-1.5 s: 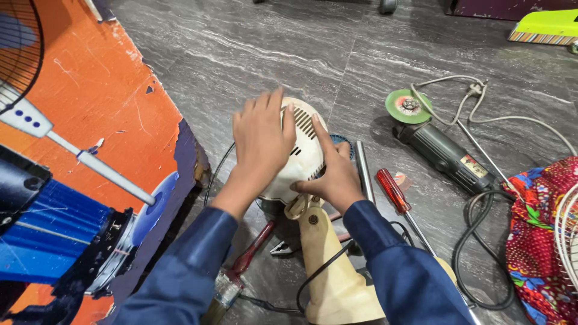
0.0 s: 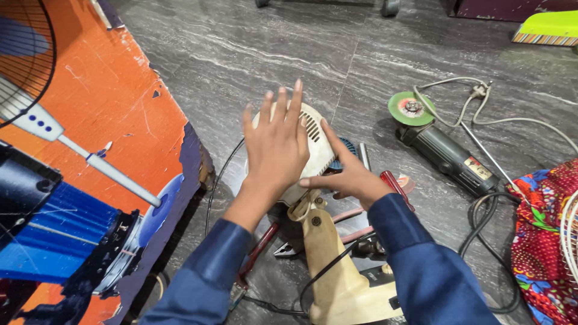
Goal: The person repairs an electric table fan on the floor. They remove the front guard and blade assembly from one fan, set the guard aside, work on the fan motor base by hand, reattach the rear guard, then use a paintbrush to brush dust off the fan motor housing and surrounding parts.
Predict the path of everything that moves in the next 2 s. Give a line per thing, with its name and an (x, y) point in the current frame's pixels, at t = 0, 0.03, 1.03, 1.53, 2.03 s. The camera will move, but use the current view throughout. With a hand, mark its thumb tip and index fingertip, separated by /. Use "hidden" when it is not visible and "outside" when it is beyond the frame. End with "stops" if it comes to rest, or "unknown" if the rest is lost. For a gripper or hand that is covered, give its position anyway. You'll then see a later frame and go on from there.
paintbrush with red handle: (243, 274) (243, 274) (225, 249) (257, 269) (248, 263)
left hand: (304, 115)/(298, 73) (305, 119)/(301, 78) (250, 259)/(230, 238) (277, 261)/(258, 248) (255, 247)/(235, 243)
right hand: (313, 184)/(330, 131) (317, 182)/(331, 134) (323, 274)/(345, 243) (325, 275)/(345, 245) (353, 237)/(348, 243)

